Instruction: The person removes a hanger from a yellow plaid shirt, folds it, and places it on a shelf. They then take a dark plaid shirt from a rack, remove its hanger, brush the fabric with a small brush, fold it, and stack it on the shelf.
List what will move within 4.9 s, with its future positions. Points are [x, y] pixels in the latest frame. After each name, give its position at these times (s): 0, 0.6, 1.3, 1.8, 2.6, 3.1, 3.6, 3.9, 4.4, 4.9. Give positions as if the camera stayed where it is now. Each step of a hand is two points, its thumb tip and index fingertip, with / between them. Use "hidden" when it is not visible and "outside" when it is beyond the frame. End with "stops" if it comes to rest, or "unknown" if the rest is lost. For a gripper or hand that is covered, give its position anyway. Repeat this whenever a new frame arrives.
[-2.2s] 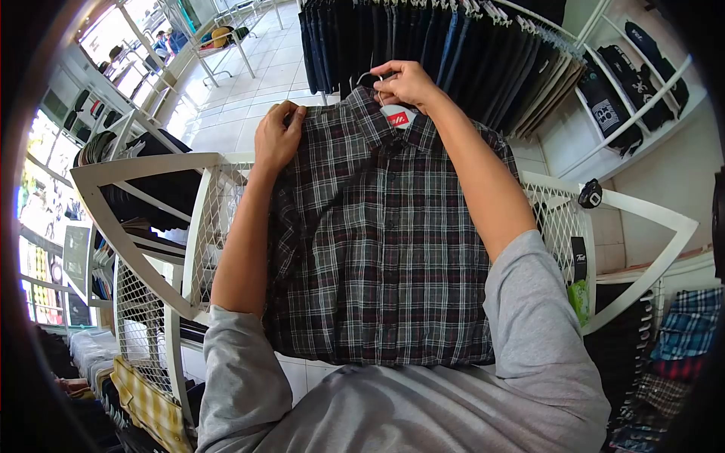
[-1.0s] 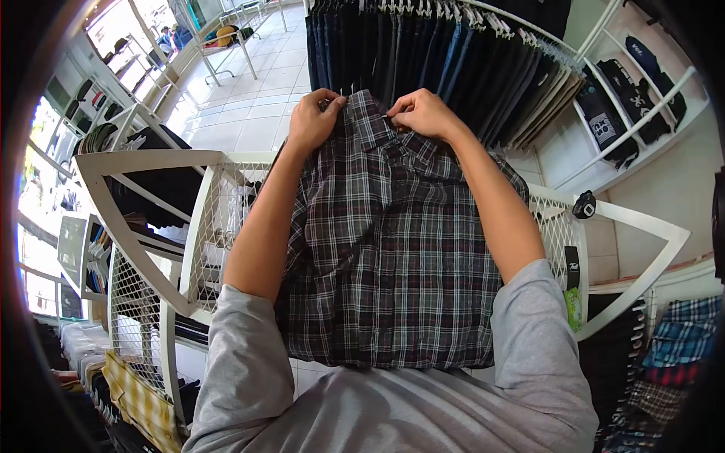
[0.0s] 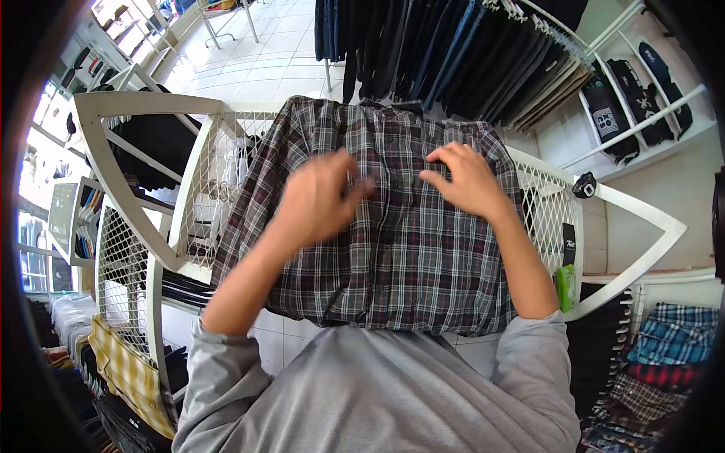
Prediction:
dark plaid shirt: [379, 210] [369, 238] [374, 250] [375, 298] [378, 262] [373, 226] [370, 238] [372, 226] stops
white hanger with red label: hidden hidden hidden hidden [370, 347] [370, 326] [374, 362] [381, 362] [374, 389] [303, 432]
left hand: [369, 183]/[348, 177] [394, 277]/[357, 280] [359, 345]/[347, 340] [360, 399]/[365, 399] [358, 341]/[332, 304] [340, 344]/[340, 320] [335, 377]/[328, 370] [391, 377]/[391, 362] [375, 405]/[369, 398] [298, 439]/[293, 430]
right hand: [425, 172]/[435, 159] [384, 171]/[413, 188] [389, 367]/[394, 357] [394, 384]/[398, 381] [505, 310]/[517, 297] [361, 326]/[379, 333] [415, 420]/[431, 413] [423, 420]/[425, 409] [441, 398]/[440, 389] [381, 416]/[369, 411]

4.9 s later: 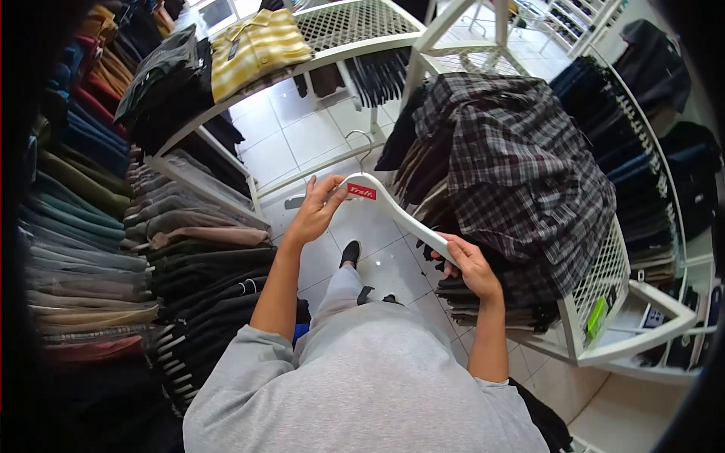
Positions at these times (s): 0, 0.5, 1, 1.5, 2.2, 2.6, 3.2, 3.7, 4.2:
dark plaid shirt: [521, 170] [521, 170] [521, 170] [521, 170] [521, 170] [521, 170] [517, 192] [547, 167] [562, 136]
white hanger with red label: [365, 190] [341, 122] [341, 87] [346, 86] hidden hidden hidden hidden hidden
left hand: [346, 193]/[349, 187] [357, 141]/[349, 134] [341, 98]/[334, 91] [343, 97]/[341, 91] [426, 95]/[432, 94] [538, 95]/[539, 95] [560, 100]/[543, 95] [577, 69]/[573, 63] outside
right hand: [449, 243]/[434, 238] [362, 155]/[361, 149] [343, 107]/[346, 102] [345, 100]/[349, 99] [447, 128]/[454, 118] [588, 170]/[590, 168] [606, 180]/[604, 197] [636, 163]/[636, 170] [710, 244]/[708, 249]

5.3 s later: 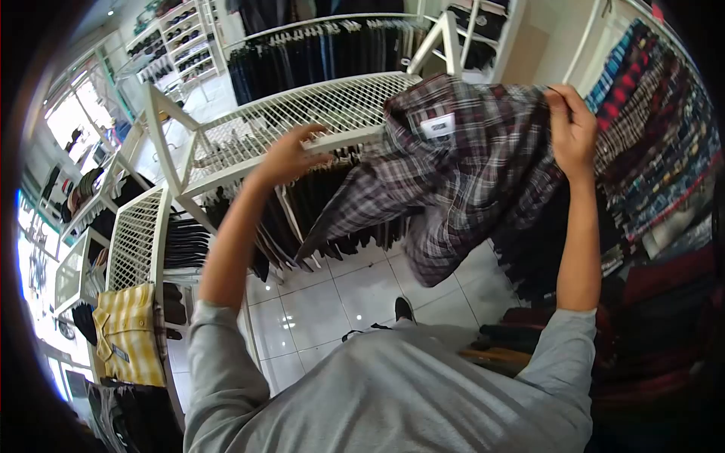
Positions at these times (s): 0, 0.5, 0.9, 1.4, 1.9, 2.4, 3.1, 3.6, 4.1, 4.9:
dark plaid shirt: [459, 170] [507, 200] [498, 217] [476, 187] [361, 190] [302, 208] [274, 200] [288, 200] [260, 190] [285, 194]
left hand: [329, 157]/[324, 127] [465, 215]/[474, 194] [434, 250]/[434, 245] [358, 100]/[365, 102] [329, 73]/[322, 98] [244, 132]/[236, 155] [225, 165]/[230, 170] [259, 109]/[269, 108] [225, 99]/[241, 106] [135, 126]/[137, 128]
right hand: [546, 90]/[543, 89] [558, 89]/[556, 81] [594, 108]/[592, 103] [601, 197]/[601, 206] [451, 147]/[435, 146] [340, 173]/[336, 161] [270, 109]/[266, 102] [332, 117]/[346, 111] [288, 219]/[280, 210] [428, 129]/[425, 129]

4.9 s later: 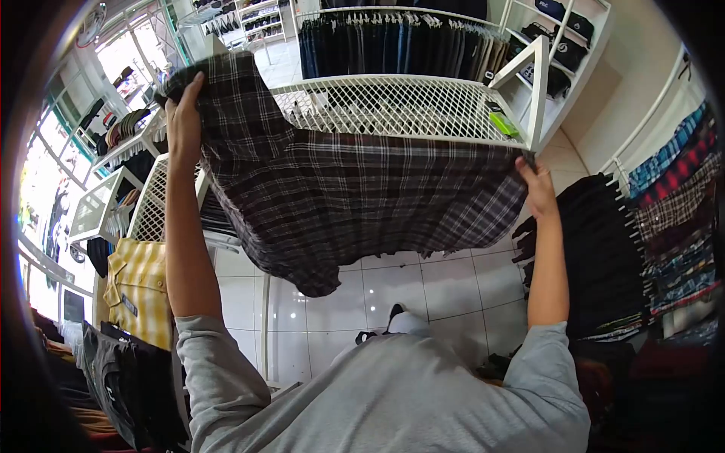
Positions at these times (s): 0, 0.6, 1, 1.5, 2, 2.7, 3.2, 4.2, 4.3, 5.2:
dark plaid shirt: [357, 193] [381, 158] [376, 102] [374, 112] [378, 135] [371, 143] [350, 145] [356, 147] [358, 147] [369, 157]
left hand: [195, 79]/[197, 81] [212, 103]/[211, 105] [220, 7]/[212, 7] [301, 16]/[294, 22] [299, 44]/[299, 52] [291, 115]/[286, 115] [290, 117]/[280, 117] [291, 124]/[289, 126] [292, 123]/[290, 125] [294, 90]/[287, 100]
right hand: [513, 160]/[509, 158] [521, 116]/[518, 117] [535, 61]/[533, 65] [454, 39]/[461, 48] [448, 68]/[450, 68] [459, 107]/[456, 96] [318, 93]/[331, 87] [364, 90]/[382, 91] [379, 87]/[396, 85] [456, 93]/[471, 101]

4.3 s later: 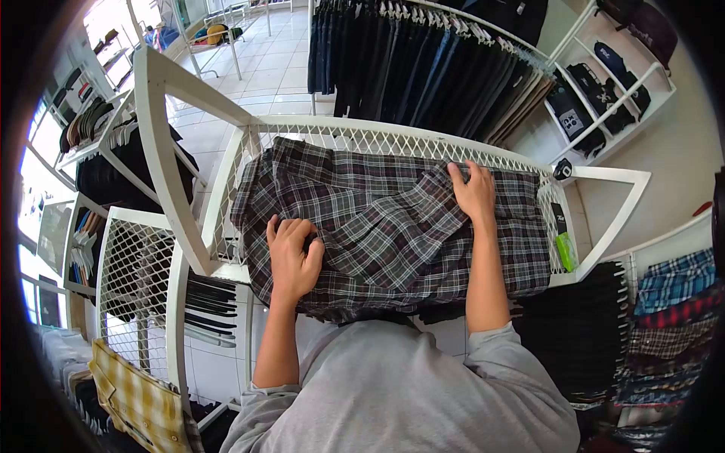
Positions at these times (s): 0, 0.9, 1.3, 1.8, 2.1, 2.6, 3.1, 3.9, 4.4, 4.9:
dark plaid shirt: [391, 230] [398, 236] [389, 238] [406, 216] [410, 209] [400, 227] [400, 227] [387, 218] [401, 231] [410, 197]
left hand: [317, 239]/[312, 237] [313, 143]/[299, 155] [291, 142]/[271, 141] [248, 86]/[231, 111] [294, 65]/[268, 80] [372, 138]/[348, 108] [330, 196]/[308, 160] [340, 331]/[335, 321] [286, 374]/[298, 362] [258, 187]/[288, 181]
right hand: [446, 169]/[465, 163] [526, 184]/[535, 194] [528, 173]/[534, 175] [596, 180]/[598, 182] [572, 154]/[575, 159] [480, 159]/[492, 150] [474, 209]/[484, 185] [431, 307]/[426, 281] [526, 298]/[528, 285] [557, 232]/[556, 229]

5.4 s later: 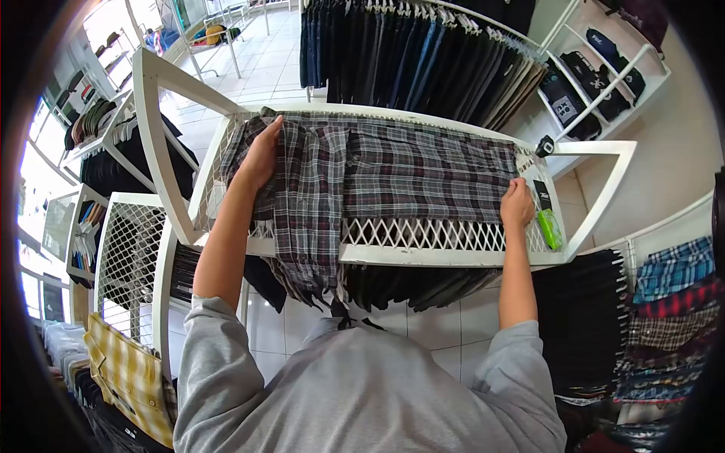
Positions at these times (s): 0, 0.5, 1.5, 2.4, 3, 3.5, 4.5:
dark plaid shirt: [374, 176] [357, 183] [370, 173] [386, 180] [386, 175] [360, 155] [322, 168]
left hand: [278, 116]/[299, 126] [252, 202]/[236, 196] [278, 172]/[277, 132] [456, 232]/[455, 224] [524, 217]/[520, 212] [365, 138]/[365, 149] [228, 197]/[227, 204]
right hand: [513, 182]/[516, 182] [322, 236]/[343, 226] [479, 190]/[481, 171] [514, 162]/[518, 158] [508, 140]/[509, 138] [431, 38]/[419, 36] [302, 106]/[281, 95]

